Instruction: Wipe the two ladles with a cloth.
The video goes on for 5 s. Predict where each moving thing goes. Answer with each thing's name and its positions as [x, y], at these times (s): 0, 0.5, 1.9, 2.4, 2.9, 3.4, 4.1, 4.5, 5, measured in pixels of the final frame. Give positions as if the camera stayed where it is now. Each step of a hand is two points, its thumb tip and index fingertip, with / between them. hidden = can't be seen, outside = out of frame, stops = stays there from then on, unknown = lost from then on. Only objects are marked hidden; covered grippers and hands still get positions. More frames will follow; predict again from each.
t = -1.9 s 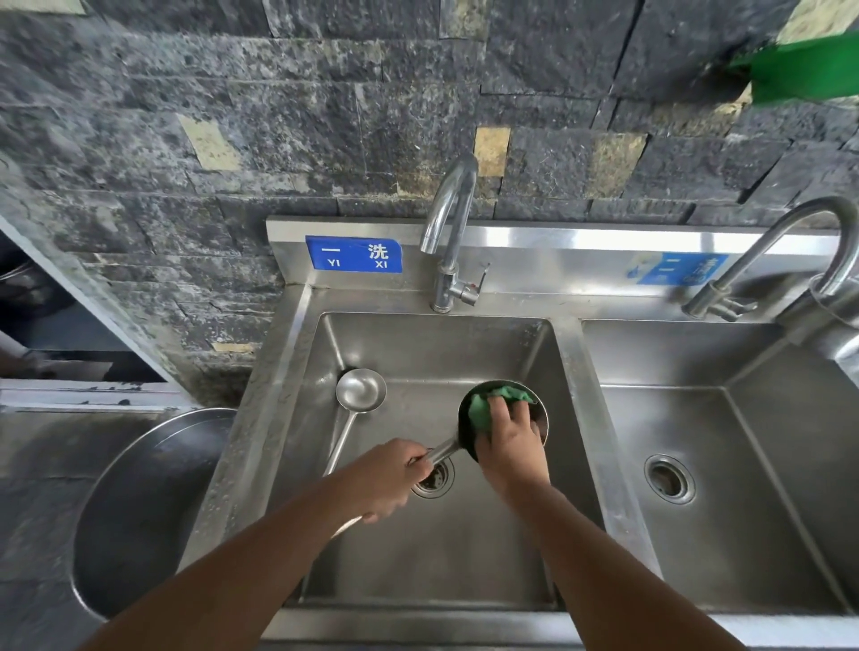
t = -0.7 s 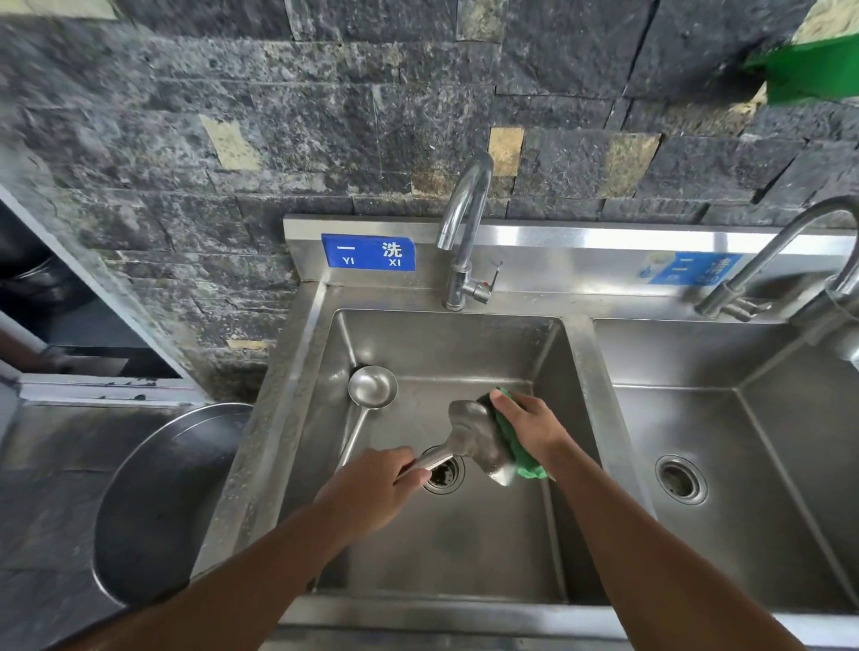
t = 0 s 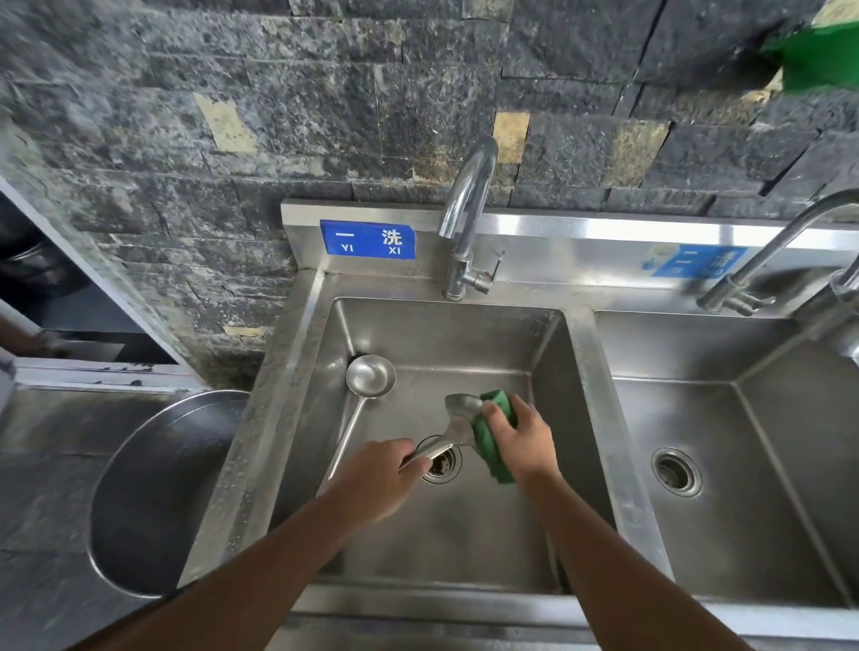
large steel ladle with dark wooden handle: [427, 454] [422, 457] [423, 456] [423, 492] [443, 478] [418, 461] [428, 455] [429, 467] [427, 471]
green cloth: [494, 436] [462, 416] [506, 469] [448, 448] [477, 420] [410, 473] [428, 460] [431, 467] [439, 472]
left hand: [425, 458]/[398, 475] [426, 455]/[402, 468] [420, 466]/[405, 479] [449, 438]/[457, 486] [438, 498]/[436, 534] [418, 491]/[419, 508] [429, 474]/[431, 483] [431, 479]/[435, 498] [435, 483]/[433, 504]
right hand: [488, 402]/[490, 409] [450, 411]/[452, 410] [514, 429]/[500, 442] [447, 422]/[419, 450] [478, 387]/[478, 402] [405, 440]/[410, 462] [420, 438]/[422, 452] [422, 449]/[426, 461] [431, 448]/[437, 459]

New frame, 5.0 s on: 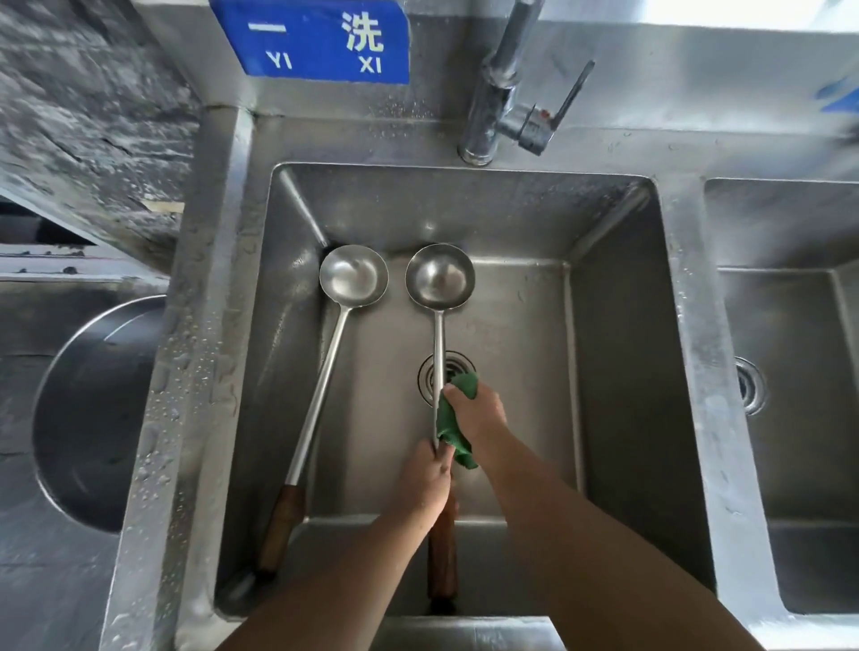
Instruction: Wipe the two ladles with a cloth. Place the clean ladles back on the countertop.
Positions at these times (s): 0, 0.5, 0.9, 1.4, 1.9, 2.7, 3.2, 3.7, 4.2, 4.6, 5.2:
large steel ladle with dark wooden handle: [439, 409] [441, 390] stops
small steel ladle with light wooden handle: [315, 403] [315, 403] [315, 403] [315, 403] [315, 403] [315, 403] [315, 403] [315, 403] [323, 388] [335, 421] outside
green cloth: [456, 421] [493, 423] [518, 426] [639, 371] [663, 369] [669, 364] [677, 370] [670, 375] stops
left hand: [451, 435]/[449, 461] [455, 397]/[455, 414] [515, 389]/[525, 401] [621, 345]/[592, 347] [632, 335]/[610, 345] [700, 387]/[687, 397] [603, 375]/[635, 380] [331, 398]/[321, 385] [321, 445]/[313, 416] [347, 463]/[340, 444] outside
right hand: [444, 385]/[451, 396] [507, 388]/[498, 400] [543, 382]/[528, 395] [779, 381]/[741, 354] [774, 374]/[782, 360] [725, 382]/[721, 368] [736, 388]/[723, 360] [361, 376]/[369, 362] [325, 393]/[319, 382] [342, 392]/[336, 376] [679, 585]/[681, 566]

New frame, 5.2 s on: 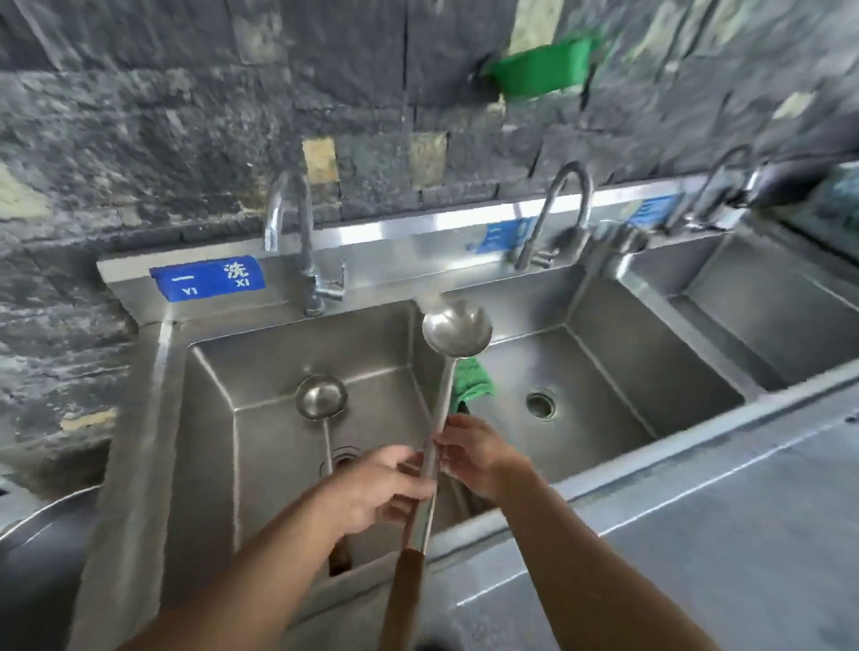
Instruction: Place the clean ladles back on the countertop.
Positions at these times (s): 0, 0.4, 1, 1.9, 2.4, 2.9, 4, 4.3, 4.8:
small steel ladle with light wooden handle: [431, 463] [674, 629] hidden hidden hidden hidden hidden hidden hidden
left hand: [433, 498]/[436, 475] outside/[679, 628] unknown
right hand: [432, 442]/[428, 431] [690, 578]/[694, 565] unknown

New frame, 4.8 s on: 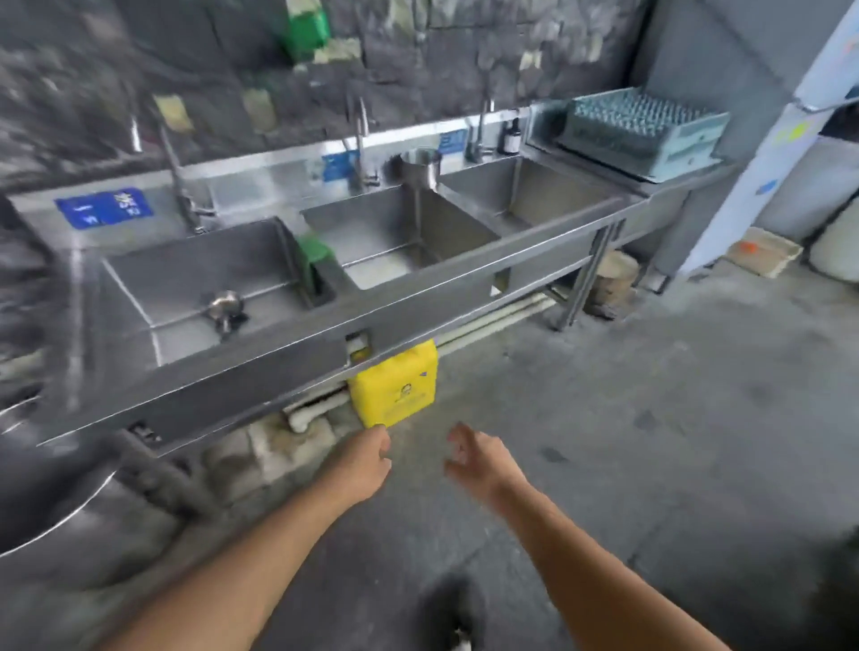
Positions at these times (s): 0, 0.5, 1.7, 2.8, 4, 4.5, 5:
large steel ladle with dark wooden handle: [225, 319] [225, 319] [225, 335] [335, 279] outside hidden hidden
left hand: [388, 460]/[386, 454] [262, 352]/[264, 352] [225, 336]/[225, 333] [328, 295]/[328, 285] outside unknown
right hand: [449, 465]/[451, 446] [303, 333]/[303, 328] [223, 332]/[218, 329] [334, 275]/[333, 268] outside unknown

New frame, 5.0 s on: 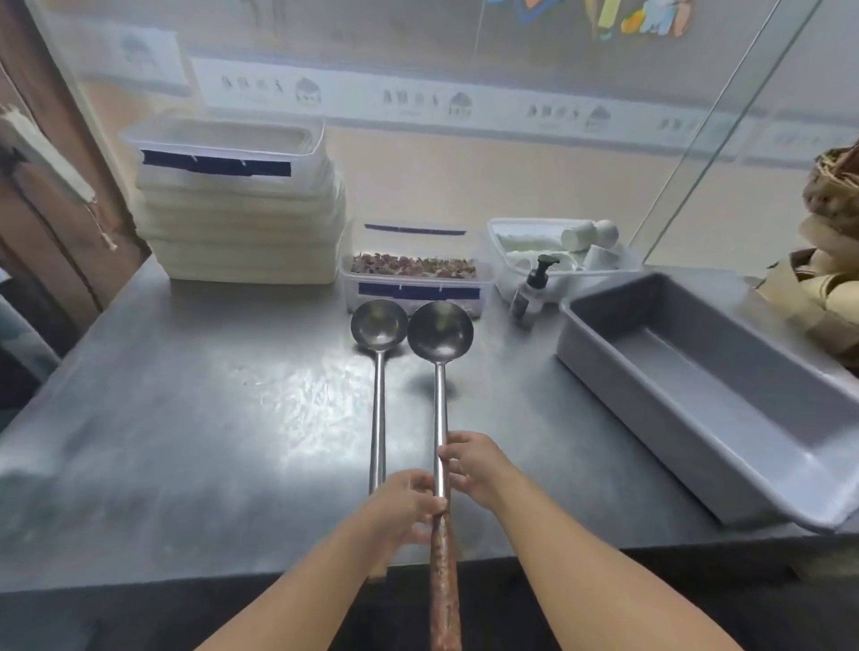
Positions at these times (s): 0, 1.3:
large steel ladle with dark wooden handle: [442, 463] [451, 432]
left hand: [446, 503]/[448, 492] [454, 483]/[447, 470]
right hand: [443, 459]/[433, 447] [450, 436]/[457, 429]

